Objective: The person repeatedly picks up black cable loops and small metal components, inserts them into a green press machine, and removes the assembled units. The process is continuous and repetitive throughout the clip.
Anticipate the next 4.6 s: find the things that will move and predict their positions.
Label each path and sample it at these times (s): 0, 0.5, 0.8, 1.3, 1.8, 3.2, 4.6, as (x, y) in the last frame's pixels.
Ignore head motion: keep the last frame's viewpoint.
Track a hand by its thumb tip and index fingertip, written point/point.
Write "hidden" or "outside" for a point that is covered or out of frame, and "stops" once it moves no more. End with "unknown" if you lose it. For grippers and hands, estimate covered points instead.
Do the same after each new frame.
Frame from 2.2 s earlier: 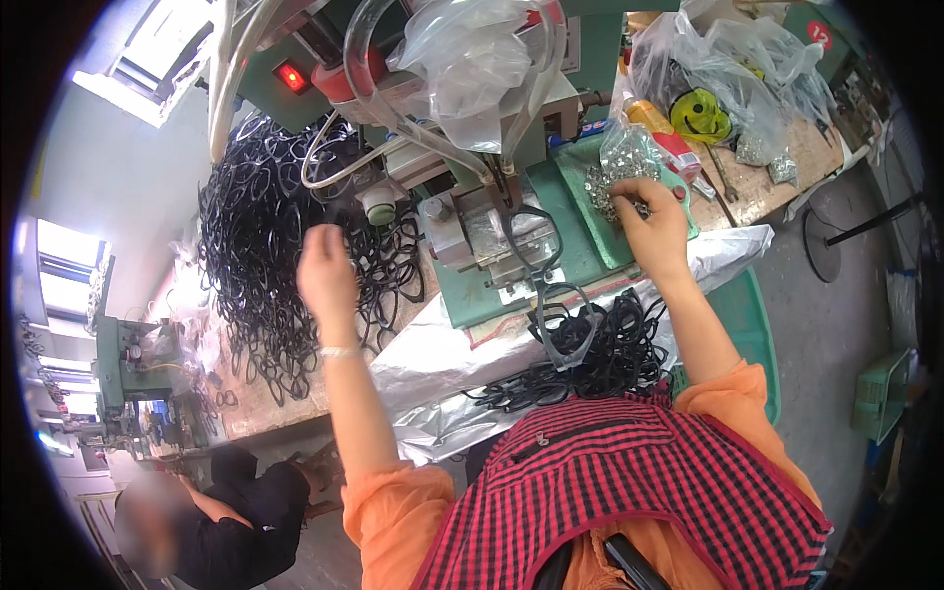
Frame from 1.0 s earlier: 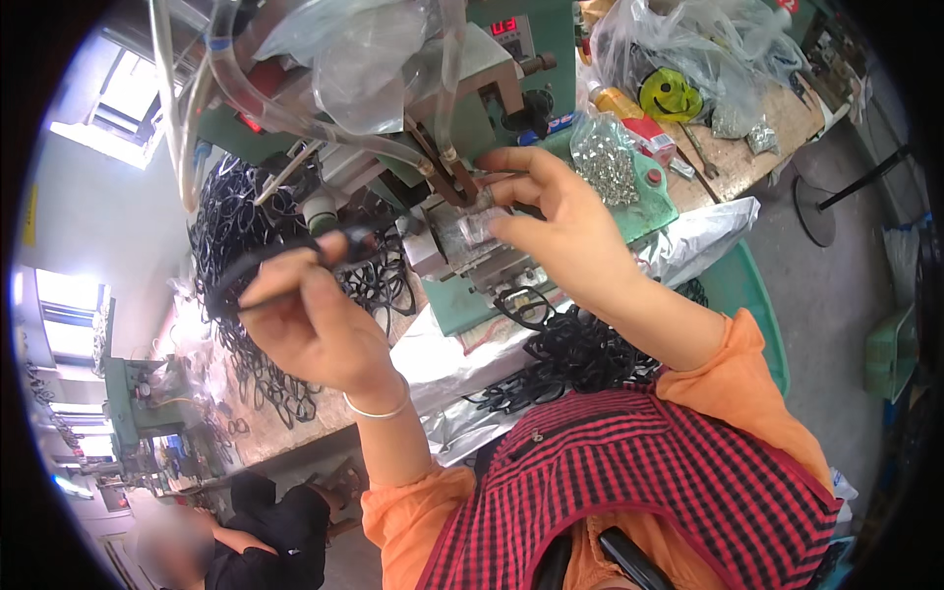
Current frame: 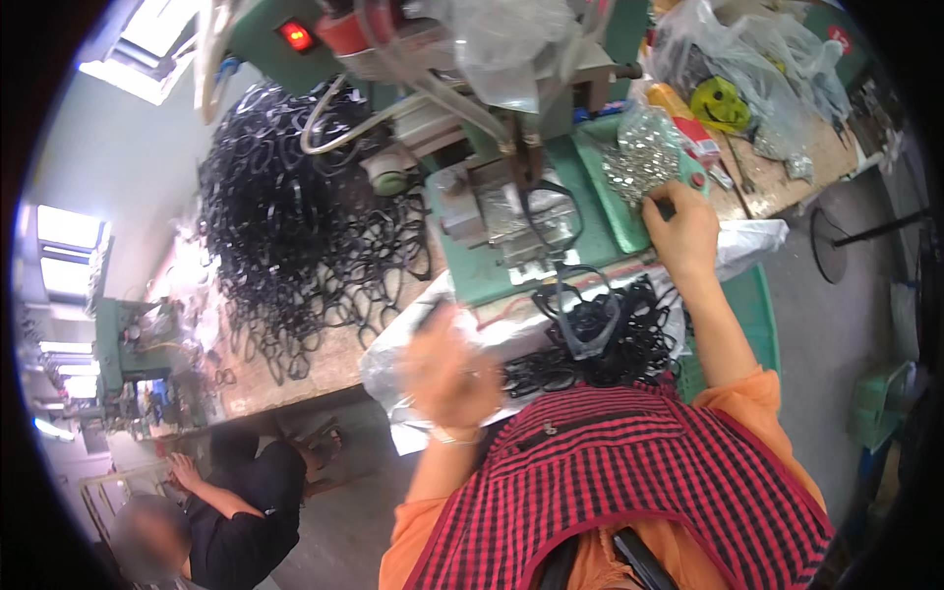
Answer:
black eyeglass frame: hidden hidden (358, 252) (392, 278) (338, 172) (346, 169) (566, 261)
small black block: (434, 314) hidden hidden hidden hidden hidden (531, 239)
left hand: (466, 337)/(454, 320) (331, 226)/(332, 219) (318, 239)/(326, 236) (371, 263)/(375, 258) (324, 194)/(297, 178) (330, 201)/(305, 184) (551, 277)/(559, 280)
right hand: (650, 202)/(657, 199) (661, 200)/(659, 191) (653, 208)/(650, 191) (565, 167)/(571, 112) (522, 187)/(548, 102) (528, 200)/(539, 129) (664, 189)/(662, 178)

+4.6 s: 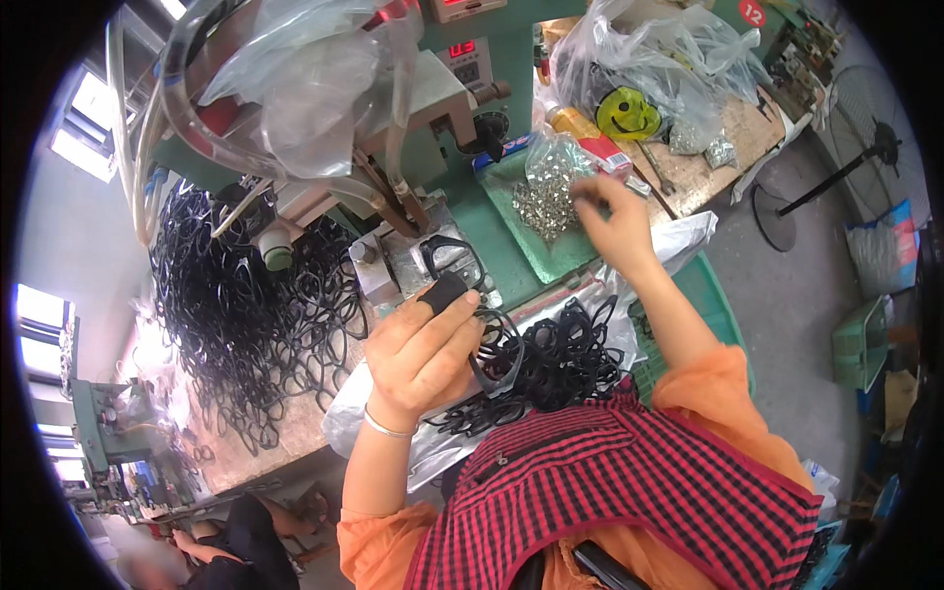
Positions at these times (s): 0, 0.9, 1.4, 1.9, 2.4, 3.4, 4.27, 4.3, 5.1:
black eyeglass frame: hidden hidden (339, 303) (314, 309) (266, 311) (482, 310) stops
small black block: (444, 292) (248, 389) hidden hidden hidden (449, 338) hidden hidden hidden
left hand: (470, 322)/(473, 325) (258, 359)/(252, 354) (334, 309)/(339, 301) (306, 304)/(305, 306) (260, 316)/(244, 307) (484, 377)/(479, 361) (295, 313)/(293, 316) (289, 314)/(290, 317) (276, 331)/(267, 312)
right hand: (577, 214)/(574, 204) (563, 209)/(559, 199) (629, 239)/(629, 230) (453, 219)/(454, 182) (435, 238)/(432, 188) (572, 226)/(575, 220) (624, 242)/(625, 232) (618, 244)/(620, 233) (436, 238)/(439, 181)

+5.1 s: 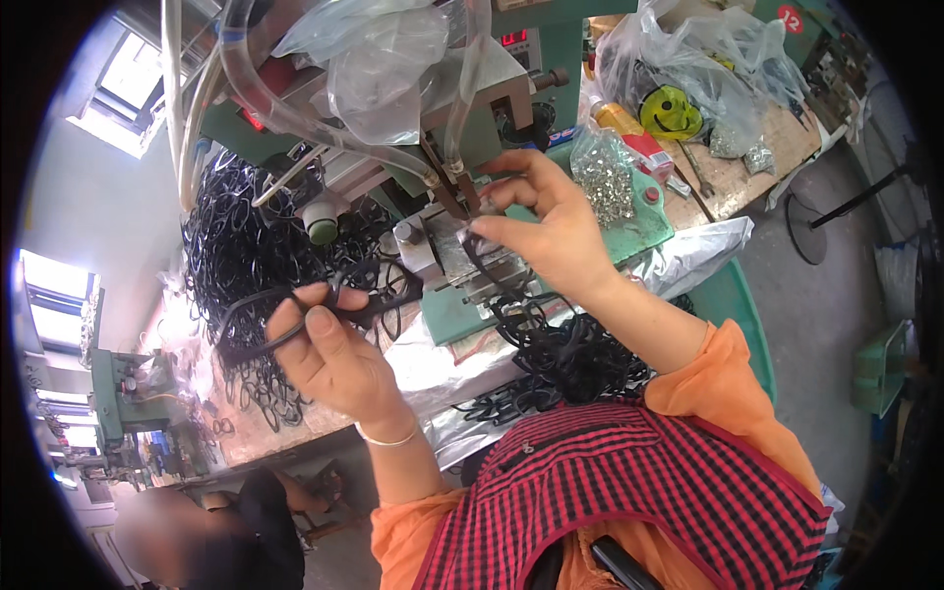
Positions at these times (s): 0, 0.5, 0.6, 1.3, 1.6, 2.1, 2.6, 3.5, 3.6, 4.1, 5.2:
black eyeglass frame: (322, 299) (518, 294) (515, 293) (519, 293) (519, 293) (519, 293) (519, 293) hidden hidden hidden hidden
black eyeglass frame: hidden hidden hidden hidden hidden (282, 401) (335, 320) (519, 291) (520, 294) (514, 283) (340, 310)
left hand: (316, 304)/(307, 284) (493, 278)/(534, 291) (491, 272)/(530, 284) (336, 367)/(330, 360) (325, 398)/(327, 385) (290, 402)/(286, 406) (321, 319)/(327, 314) (521, 302)/(516, 301) (522, 298)/(515, 303) (518, 295)/(511, 299) (312, 323)/(292, 323)
right hand: (483, 222)/(487, 166) (606, 183)/(608, 148) (626, 193)/(627, 165) (639, 212)/(644, 208) (601, 197)/(601, 187) (676, 235)/(677, 223) (495, 214)/(502, 174) (604, 190)/(601, 161) (617, 213)/(614, 194) (608, 225)/(610, 222) (472, 229)/(481, 171)

